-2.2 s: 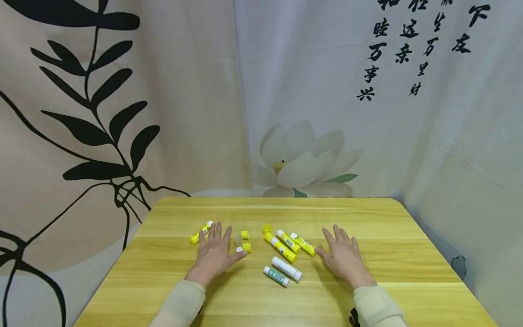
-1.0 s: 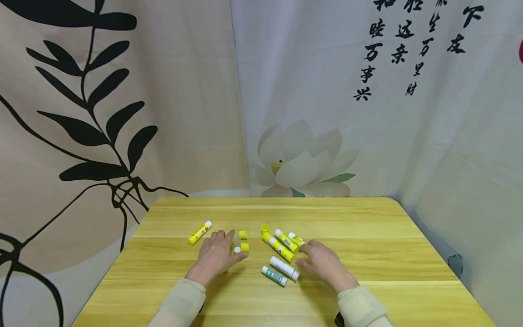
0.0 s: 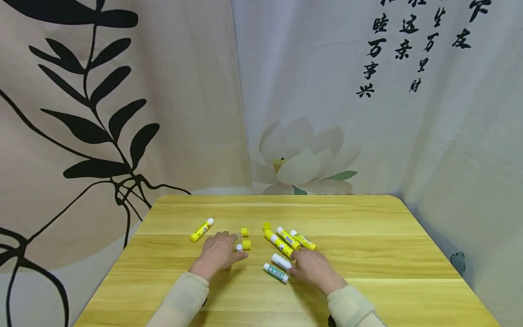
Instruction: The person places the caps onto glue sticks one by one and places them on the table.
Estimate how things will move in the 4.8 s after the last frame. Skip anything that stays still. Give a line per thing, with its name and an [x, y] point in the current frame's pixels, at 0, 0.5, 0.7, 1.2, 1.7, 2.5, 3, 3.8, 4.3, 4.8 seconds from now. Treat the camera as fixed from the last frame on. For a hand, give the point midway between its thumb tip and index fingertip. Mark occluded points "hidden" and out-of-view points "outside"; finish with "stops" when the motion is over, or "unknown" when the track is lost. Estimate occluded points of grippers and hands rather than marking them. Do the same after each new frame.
white glue stick: [284, 264] [284, 264] [284, 264] [284, 264] [286, 260] [290, 256] stops
yellow glue stick cap: [247, 244] [247, 244] [247, 244] [247, 244] [247, 244] [248, 238] [249, 238] [250, 238] stops

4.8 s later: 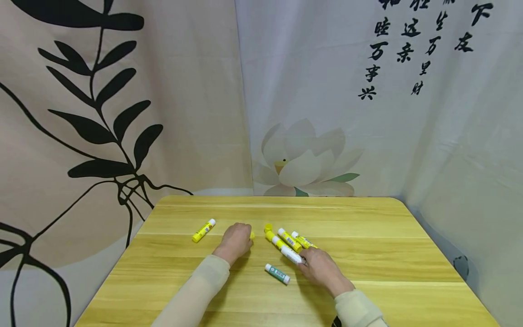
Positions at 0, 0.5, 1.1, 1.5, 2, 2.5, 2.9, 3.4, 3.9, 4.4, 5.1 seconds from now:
yellow glue stick cap: [253, 235] [254, 236] [258, 237] [261, 238] [264, 238] [267, 239] [272, 240] [275, 241] [276, 242] stops
left hand: [246, 241] [248, 242] [251, 241] [255, 239] [260, 238] [264, 238] [269, 241] [271, 241] [272, 241] [275, 243] [276, 246]
right hand: [295, 264] [296, 264] [296, 263] [295, 259] [295, 256] [295, 252] [295, 251] [294, 252] [294, 252] stops

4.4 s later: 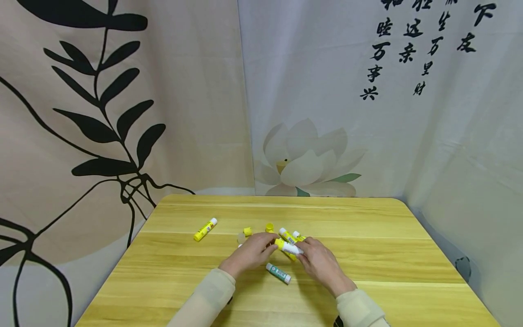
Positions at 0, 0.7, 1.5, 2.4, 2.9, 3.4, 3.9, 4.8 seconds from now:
white glue stick: [291, 249] [290, 250] [290, 250] [290, 247] [289, 248] [294, 246] [303, 242] [325, 230]
yellow glue stick cap: [279, 243] [280, 244] [279, 243] [280, 240] [279, 241] [285, 237] [293, 233] [318, 219]
left hand: [276, 243] [277, 246] [277, 243] [276, 238] [275, 240] [270, 241] [262, 242] [253, 242]
right hand: [292, 251] [291, 252] [290, 251] [289, 252] [290, 254] [294, 252] [302, 248] [323, 235]

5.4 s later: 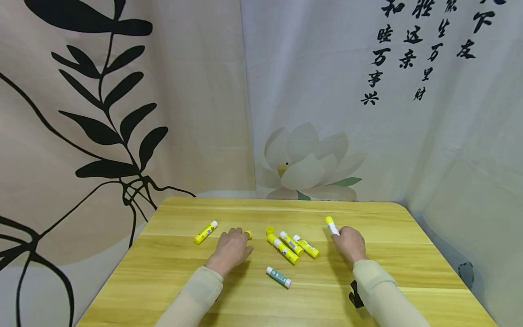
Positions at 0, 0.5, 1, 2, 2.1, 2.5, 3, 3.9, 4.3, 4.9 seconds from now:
white glue stick: [333, 230] [341, 229] [339, 228] [286, 240] [287, 240] [299, 241] [306, 239] [301, 241] [295, 239] [291, 240]
yellow glue stick cap: [329, 220] [337, 220] [334, 218] [274, 235] [274, 235] [265, 246] [264, 253] stops
clear glue stick cap: [241, 241] [241, 241] [241, 241] [241, 241] [241, 241] [241, 241] [241, 241] [259, 233] [268, 230] [278, 234]
left hand: [247, 245] [242, 243] [242, 244] [271, 233] [272, 234] [263, 246] [242, 230] [245, 232] [267, 227] [275, 231]
right hand: [332, 238] [340, 239] [337, 235] [285, 242] [285, 243] [299, 244] [305, 243] [301, 244] [295, 242] [290, 242]

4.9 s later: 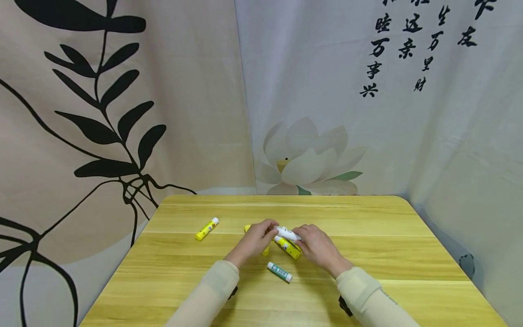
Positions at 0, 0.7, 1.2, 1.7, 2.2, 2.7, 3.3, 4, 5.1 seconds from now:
white glue stick: [290, 235] [302, 233] [334, 227] [355, 234] [356, 234] [354, 232] [357, 238] stops
green and white glue stick: [280, 272] [280, 272] [280, 272] [280, 272] [280, 272] [280, 272] [280, 272] [277, 271] [281, 255]
clear glue stick cap: [278, 230] [293, 225] [331, 218] [354, 226] stops
small white glue stick cap: [242, 248] [242, 248] [242, 248] [242, 248] [242, 248] [242, 248] [242, 248] hidden [253, 239]
left hand: [275, 227] [267, 228] [242, 229] [238, 232] [238, 232] [238, 234] [240, 236] [241, 240] [252, 238]
right hand: [290, 238] [304, 236] [336, 236] [358, 243] [358, 244] [352, 232] [308, 233] [278, 275] [279, 259]

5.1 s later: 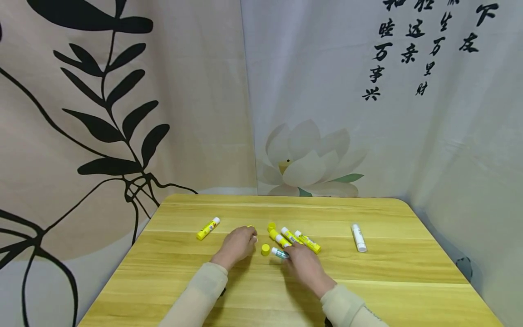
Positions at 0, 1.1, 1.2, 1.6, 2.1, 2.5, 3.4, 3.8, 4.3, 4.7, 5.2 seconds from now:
green and white glue stick: [282, 254] [282, 245] [283, 245] [308, 234] [344, 234] [348, 232] [356, 241] stops
yellow glue stick cap: [266, 249] [266, 249] [266, 249] [266, 249] [266, 249] [266, 249] [266, 249] [266, 249] [266, 249] [267, 248] [266, 234]
small white glue stick cap: [255, 238] [275, 237] [275, 237] [300, 227] [342, 228] [348, 229] [354, 231] stops
left hand: [253, 237] [273, 237] [274, 237] [262, 231] [250, 235] [247, 235] [245, 234] [247, 235] [258, 242] [266, 249] [264, 233]
right hand: [281, 258] [280, 249] [280, 250] [306, 238] [345, 244] [348, 241] [307, 235] [289, 251] [292, 255] [295, 251] [294, 244]

